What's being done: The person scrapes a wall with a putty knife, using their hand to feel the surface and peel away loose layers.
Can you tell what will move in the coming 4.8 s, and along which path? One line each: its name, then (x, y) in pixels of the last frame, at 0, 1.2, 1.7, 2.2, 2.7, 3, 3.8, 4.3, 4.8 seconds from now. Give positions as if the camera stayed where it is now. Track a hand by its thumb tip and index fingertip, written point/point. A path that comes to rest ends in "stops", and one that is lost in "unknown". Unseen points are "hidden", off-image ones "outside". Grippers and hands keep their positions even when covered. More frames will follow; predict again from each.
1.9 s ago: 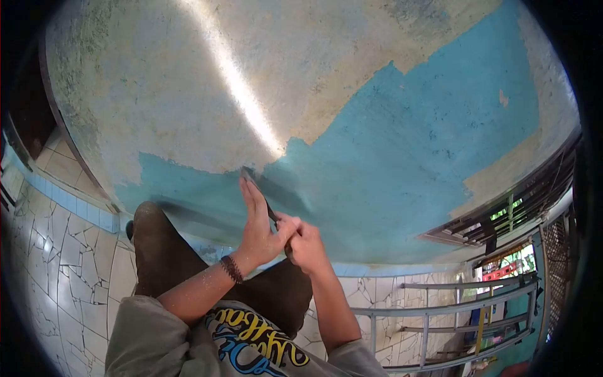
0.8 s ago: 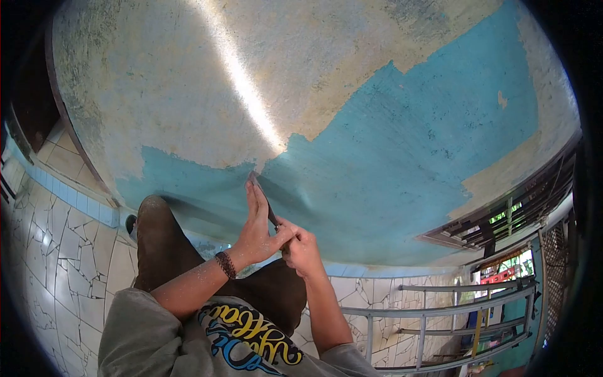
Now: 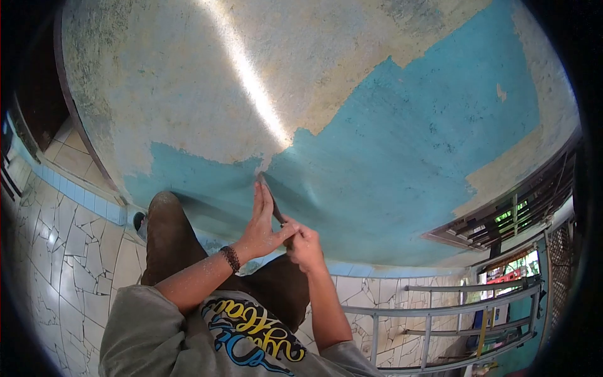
metal putty knife with a pale handle: (278, 214) (281, 212) (283, 206) (286, 204) (287, 203) (285, 199) (286, 199) (282, 196) (279, 192)
right hand: (290, 227)/(281, 220) (290, 224)/(280, 216) (293, 218)/(285, 210) (298, 215)/(290, 207) (299, 216)/(290, 208) (297, 214)/(289, 206) (300, 214)/(292, 207) (298, 214)/(290, 207) (295, 211)/(289, 204)

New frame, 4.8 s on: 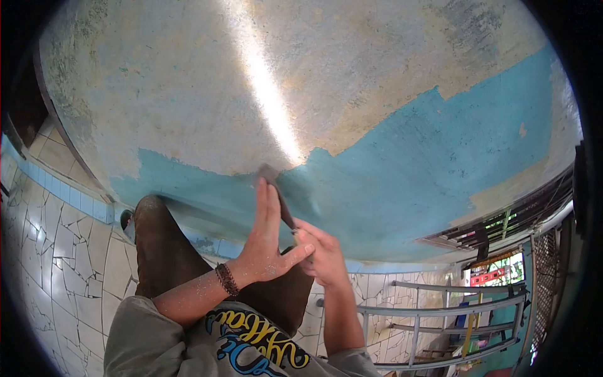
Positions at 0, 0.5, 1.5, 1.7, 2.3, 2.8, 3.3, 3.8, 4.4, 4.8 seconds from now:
metal putty knife with a pale handle: (287, 215) (299, 214) (282, 239) (288, 240) (298, 237) (316, 213) (297, 85) (298, 85) (377, 156) (347, 202)
left hand: (308, 248)/(273, 188) (312, 245)/(283, 187) (286, 170)/(294, 138) (258, 206)/(269, 184) (277, 196)/(283, 163) (260, 151)/(252, 105) (267, 80)/(286, 54) (265, 77)/(284, 52) (281, 60)/outside (280, 64)/outside
right hand: (305, 235)/(296, 224) (315, 233)/(305, 221) (297, 261)/(289, 251) (301, 264)/(294, 253) (307, 269)/(305, 251) (323, 257)/(318, 228) (293, 155)/(285, 111) (290, 153)/(280, 111) (358, 201)/(353, 167) (338, 250)/(335, 217)

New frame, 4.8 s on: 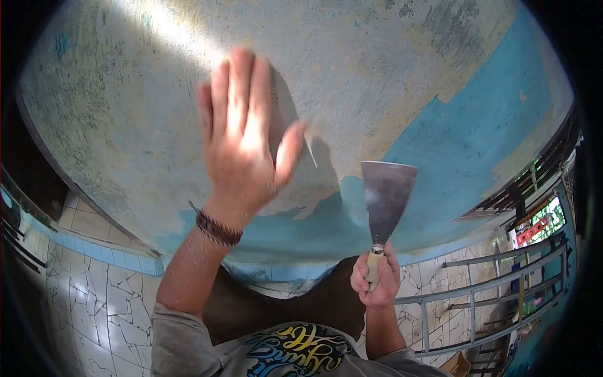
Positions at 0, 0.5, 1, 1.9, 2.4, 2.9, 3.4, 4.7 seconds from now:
metal putty knife with a pale handle: (383, 217) (320, 156) (317, 146) (350, 210) (317, 172) (318, 170) (319, 172) (367, 217)
left hand: (298, 123)/(259, 62) (285, 155)/(301, 118) (277, 146)/(296, 109) (285, 150)/(253, 103) (294, 175)/(304, 145) (291, 173)/(304, 143) (290, 174)/(306, 144) (313, 151)/(286, 103)
right hand: (384, 260)/(376, 233) (332, 204)/(315, 169) (328, 196)/(309, 165) (361, 250)/(345, 225) (328, 214)/(303, 191) (326, 213)/(304, 189) (328, 213)/(305, 188) (376, 252)/(360, 228)

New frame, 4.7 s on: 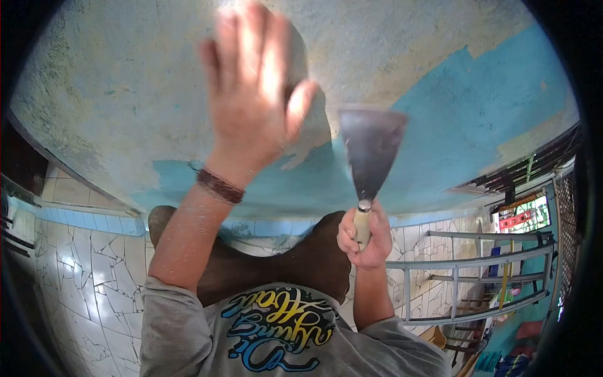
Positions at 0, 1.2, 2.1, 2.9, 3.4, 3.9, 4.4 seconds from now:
metal putty knife with a pale handle: (367, 172) (326, 187) (338, 184) (340, 181) (339, 183) (332, 184) (334, 178)
right hand: (376, 214)/(359, 185) (349, 209)/(340, 195) (361, 204)/(347, 189) (357, 196)/(348, 182) (358, 201)/(352, 185) (359, 198)/(349, 185) (365, 198)/(352, 187)

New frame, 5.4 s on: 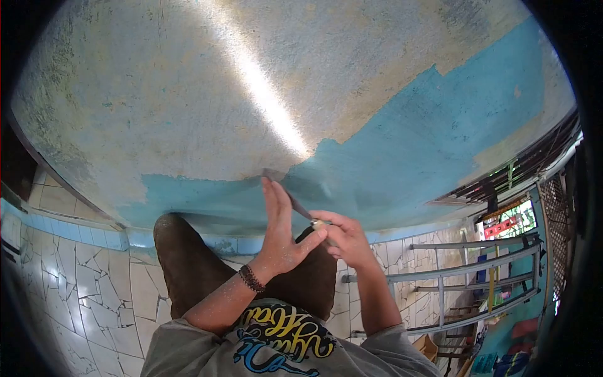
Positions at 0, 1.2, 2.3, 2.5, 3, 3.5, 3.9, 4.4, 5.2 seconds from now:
metal putty knife with a pale handle: (301, 210) (312, 216) (308, 215) (310, 216) (310, 215) (315, 217) (303, 214) stops
right hand: (322, 226)/(311, 216) (327, 226)/(314, 217) (332, 229)/(318, 222) (330, 228)/(316, 219) (329, 226)/(317, 218) (334, 226)/(321, 218) (328, 225)/(315, 216) stops

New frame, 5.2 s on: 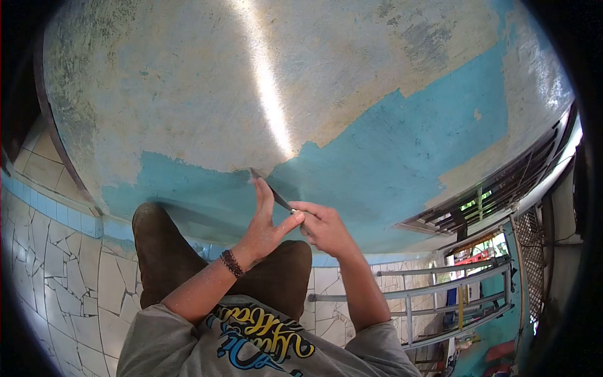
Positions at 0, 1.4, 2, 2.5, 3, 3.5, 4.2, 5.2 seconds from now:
metal putty knife with a pale handle: (284, 203) (276, 201) (284, 201) (278, 204) (277, 202) (277, 200) (277, 199) (270, 192)
left hand: (301, 217)/(260, 180) (289, 218)/(254, 186) (293, 218)/(258, 187) (291, 217)/(255, 189) (296, 218)/(258, 185) (297, 221)/(256, 185) (292, 221)/(252, 182) (284, 214)/(253, 182)
right hand: (301, 214)/(291, 207) (292, 212)/(284, 204) (297, 210)/(289, 204) (293, 213)/(284, 207) (296, 211)/(288, 203) (294, 210)/(287, 203) (293, 210)/(285, 204) (286, 199)/(282, 194)

